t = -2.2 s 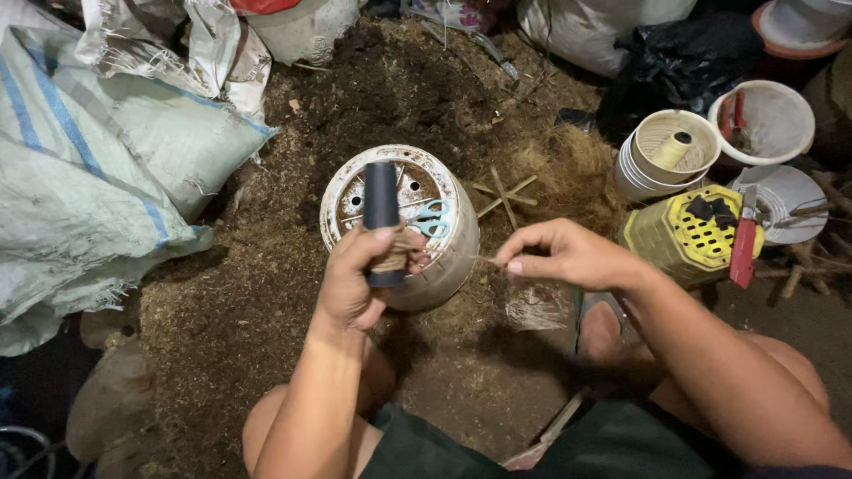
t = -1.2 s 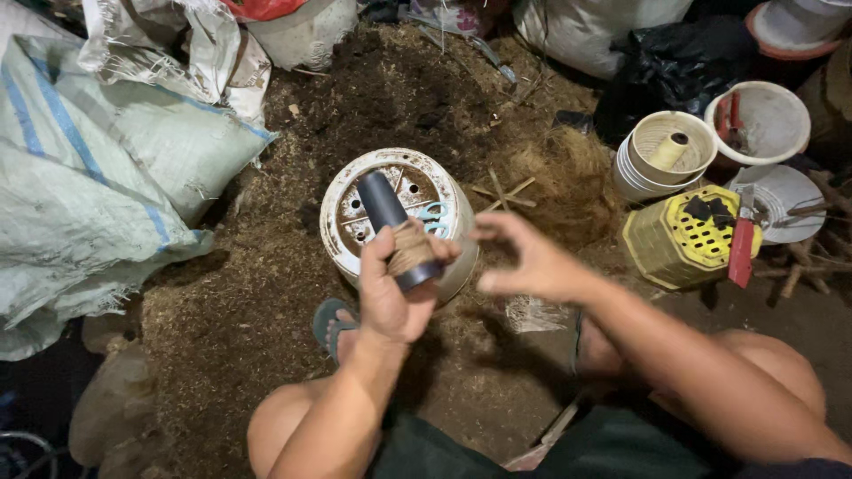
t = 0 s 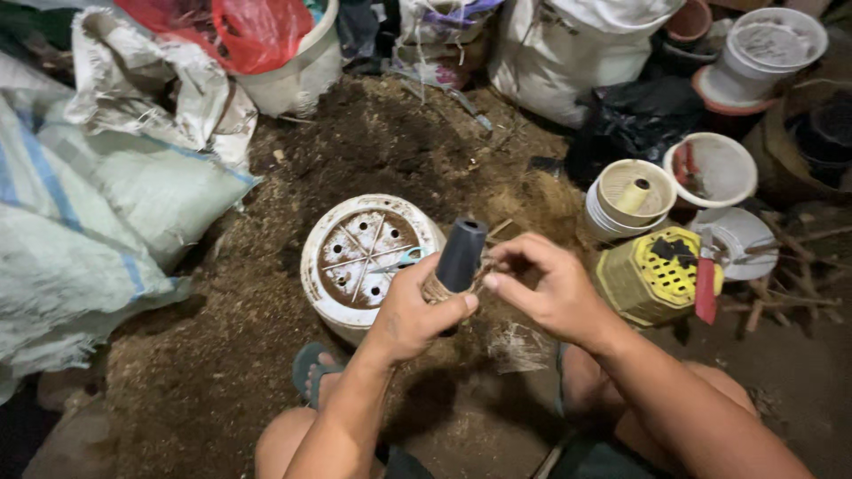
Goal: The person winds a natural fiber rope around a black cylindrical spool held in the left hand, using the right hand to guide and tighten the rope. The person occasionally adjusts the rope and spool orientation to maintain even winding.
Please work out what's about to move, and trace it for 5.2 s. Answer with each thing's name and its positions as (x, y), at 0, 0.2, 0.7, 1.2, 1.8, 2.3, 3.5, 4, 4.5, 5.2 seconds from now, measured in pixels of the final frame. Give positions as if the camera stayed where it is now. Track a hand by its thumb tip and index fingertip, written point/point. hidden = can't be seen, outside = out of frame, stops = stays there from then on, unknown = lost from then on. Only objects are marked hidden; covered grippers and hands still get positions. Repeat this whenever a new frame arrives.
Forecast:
black cylindrical spool: (454, 266) (460, 268) (466, 276) (472, 272) (467, 270) (473, 262) (466, 260) (439, 252) (467, 266) (449, 257)
natural fiber rope: (479, 271) (493, 270) (504, 262) (461, 290) (498, 269) (486, 279) (501, 272) (483, 265) (493, 269) (491, 265)
left hand: (470, 301)/(468, 277) (474, 301)/(474, 273) (474, 310)/(486, 280) (485, 305)/(489, 269) (483, 305)/(483, 275) (491, 297)/(488, 267) (477, 289)/(474, 254) (459, 275)/(459, 258) (480, 299)/(482, 270) (467, 286)/(469, 268)
right hand: (501, 276)/(500, 264) (528, 258)/(528, 251) (534, 244)/(538, 239) (504, 272)/(505, 259) (521, 249)/(527, 243) (495, 277)/(503, 270) (524, 244)/(519, 246) (533, 231)/(533, 217) (512, 259)/(514, 238) (524, 259)/(521, 237)

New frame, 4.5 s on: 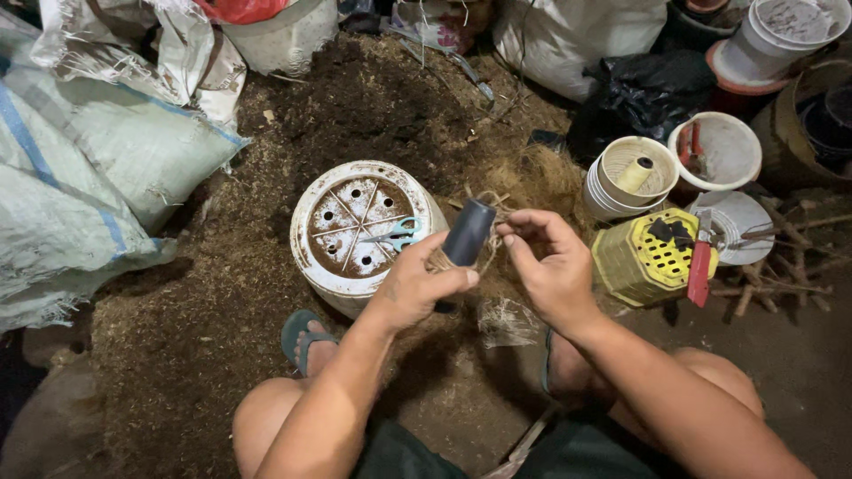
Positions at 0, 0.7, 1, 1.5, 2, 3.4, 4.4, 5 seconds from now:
black cylindrical spool: (462, 245) (444, 235) (417, 230) (379, 219) (422, 247) (367, 211) (465, 263) (416, 255)
natural fiber rope: (489, 249) (488, 245) (477, 246) (452, 226) (530, 217) (460, 254) (514, 249) (499, 223)
left hand: (474, 280)/(478, 250) (461, 266)/(465, 248) (428, 255)/(442, 231) (389, 231)/(397, 213) (424, 277)/(445, 253) (394, 235)/(392, 204) (463, 303)/(485, 264) (411, 290)/(445, 256)
right hand: (509, 239)/(513, 218) (522, 240)/(520, 217) (513, 245)/(508, 241) (530, 228)/(517, 221) (618, 161)/(606, 176) (551, 203)/(544, 202) (536, 210)/(523, 202) (562, 193)/(543, 197)

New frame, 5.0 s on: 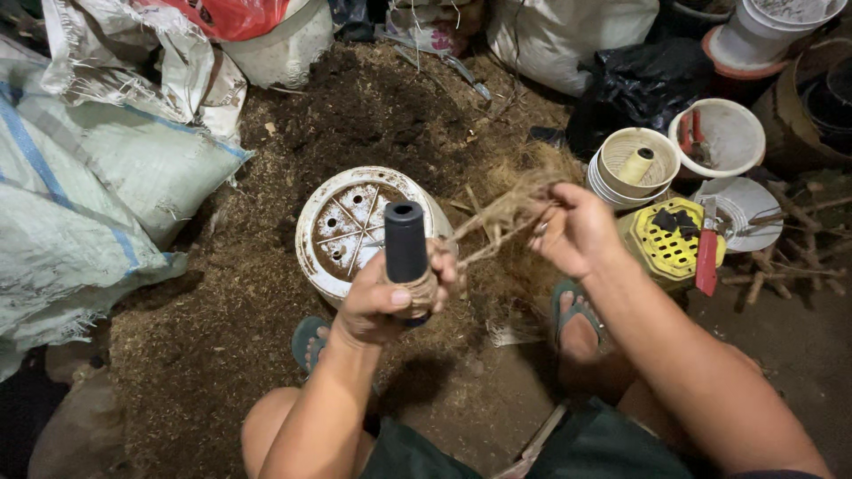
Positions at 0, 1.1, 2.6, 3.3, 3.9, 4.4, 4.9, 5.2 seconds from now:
black cylindrical spool: (407, 258) (343, 228) (355, 219) (263, 212) (252, 231) (71, 288) (396, 238) (384, 246)
natural fiber rope: (490, 221) (482, 194) (445, 241) (454, 213) (485, 215) (471, 234) (409, 267) (415, 280)
left hand: (403, 293)/(436, 257) (332, 255)/(361, 216) (368, 225)/(381, 200) (269, 210)/(278, 192) (257, 238)/(262, 211) (110, 291)/(99, 287) (404, 249)/(423, 228) (391, 264)/(412, 236)
right hand: (553, 187)/(534, 193) (587, 171)/(579, 161) (505, 249)/(500, 240) (551, 212)/(548, 201) (748, 119)/(742, 120) (789, 137)/(789, 120) (454, 309)/(429, 244) (464, 295)/(451, 290)

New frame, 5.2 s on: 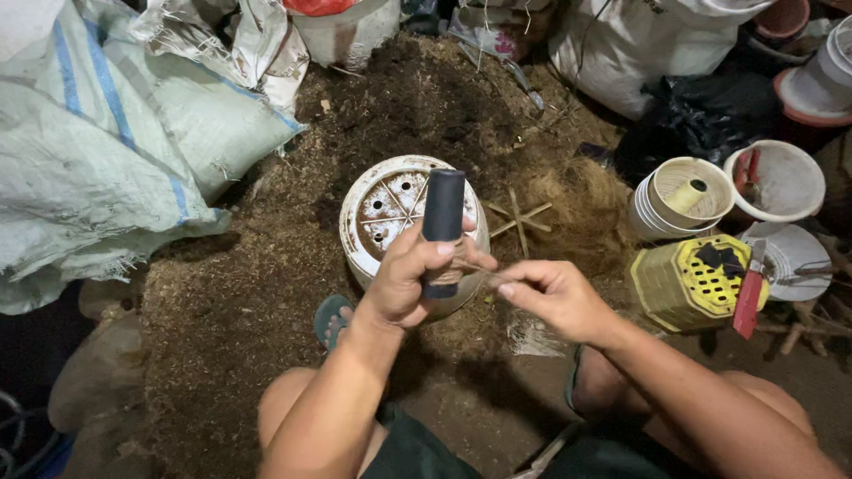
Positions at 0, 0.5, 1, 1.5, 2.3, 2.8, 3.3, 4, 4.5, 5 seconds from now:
black cylindrical spool: (442, 230) (439, 232) (450, 226) (462, 239) (461, 200) (505, 279) (481, 242) (497, 290) (476, 232) (513, 297)
natural fiber rope: (463, 270) (487, 278) (488, 281) (498, 266) (483, 255) (479, 275) (479, 253) (487, 281) (458, 239) (501, 287)
left hand: (449, 249)/(470, 225) (456, 249)/(455, 226) (471, 254)/(436, 219) (474, 281)/(432, 229) (445, 212)/(432, 199) (476, 242)/(479, 260) (463, 227)/(455, 217) (481, 262)/(463, 265) (439, 216)/(445, 222) (493, 263)/(477, 267)
right hand: (507, 292)/(493, 286) (564, 317)/(551, 319) (567, 333)/(558, 330) (602, 290)/(589, 292) (530, 308)/(517, 306) (527, 298)/(506, 280) (500, 282)/(495, 275) (515, 253)/(517, 255) (487, 306)/(481, 302) (522, 250)/(519, 253)

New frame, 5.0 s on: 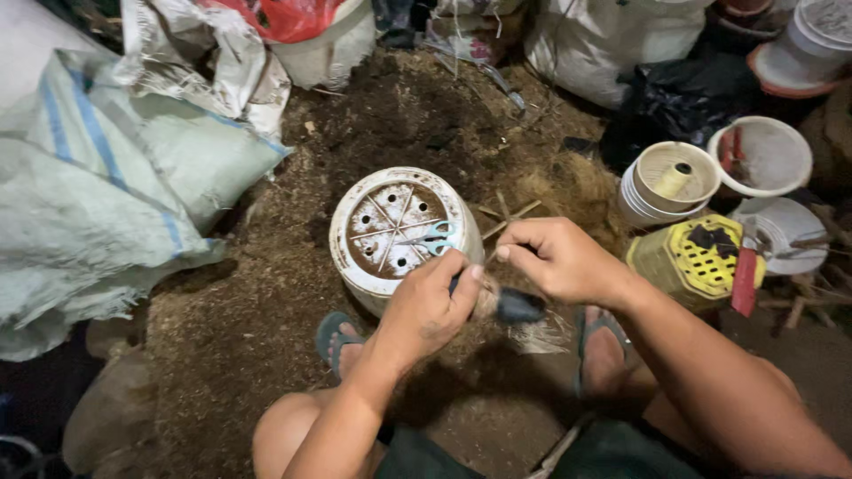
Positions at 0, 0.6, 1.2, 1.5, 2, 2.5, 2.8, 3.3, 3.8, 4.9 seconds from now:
black cylindrical spool: (498, 302) (474, 247) (508, 297) (490, 254) (481, 249) (465, 264) (470, 238) (495, 290) (472, 222) (484, 243)
natural fiber rope: (486, 293) (455, 255) (496, 291) (475, 259) (458, 257) (459, 265) (451, 243) (494, 288) (467, 226) (479, 265)
left hand: (475, 271)/(462, 275) (423, 234)/(432, 241) (476, 268)/(468, 270) (449, 240)/(442, 242) (434, 235)/(447, 241) (440, 241)/(425, 244) (417, 221)/(428, 227) (498, 295)/(464, 264) (478, 243)/(444, 210) (501, 289)/(489, 246)
right hand: (503, 255)/(502, 258) (476, 310)/(472, 307) (501, 247)/(502, 248) (481, 303)/(483, 304) (479, 292)/(471, 289) (480, 267)/(486, 267) (468, 306)/(461, 301) (496, 259)/(497, 256) (501, 253)/(497, 263) (515, 268)/(515, 274)

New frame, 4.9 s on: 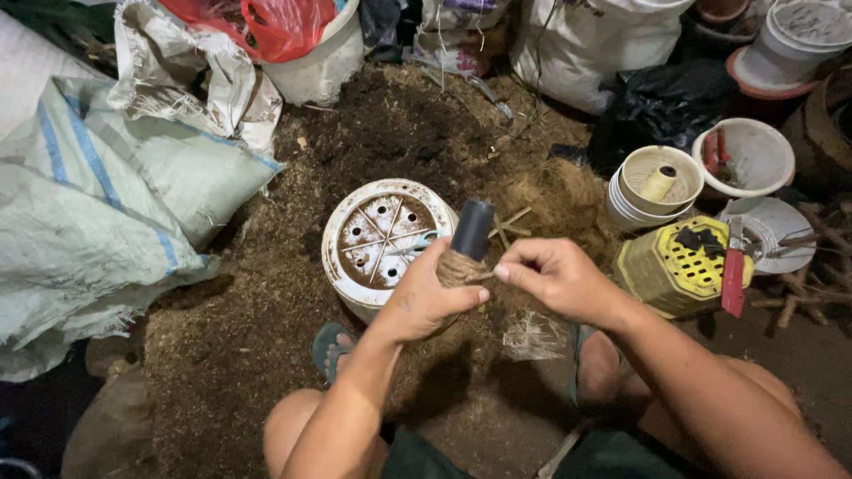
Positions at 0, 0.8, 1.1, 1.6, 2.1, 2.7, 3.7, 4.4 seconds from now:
black cylindrical spool: (466, 249) (367, 235) (322, 219) (316, 222) (461, 260) (447, 258) (476, 270) (438, 263)
natural fiber rope: (462, 270) (447, 253) (497, 222) (517, 229) (497, 271) (478, 267) (485, 296) (510, 280)
left hand: (483, 293)/(472, 252) (378, 247)/(392, 225) (340, 223)/(344, 216) (333, 225)/(337, 217) (470, 293)/(495, 249) (465, 299)/(468, 263) (482, 312)/(497, 271) (443, 307)/(480, 245)
right hand: (497, 272)/(498, 279) (539, 227)/(541, 243) (670, 146)/(657, 179) (645, 177)/(625, 186) (550, 225)/(527, 227) (519, 259)/(515, 242) (515, 237)/(511, 234) (527, 223)/(523, 233)

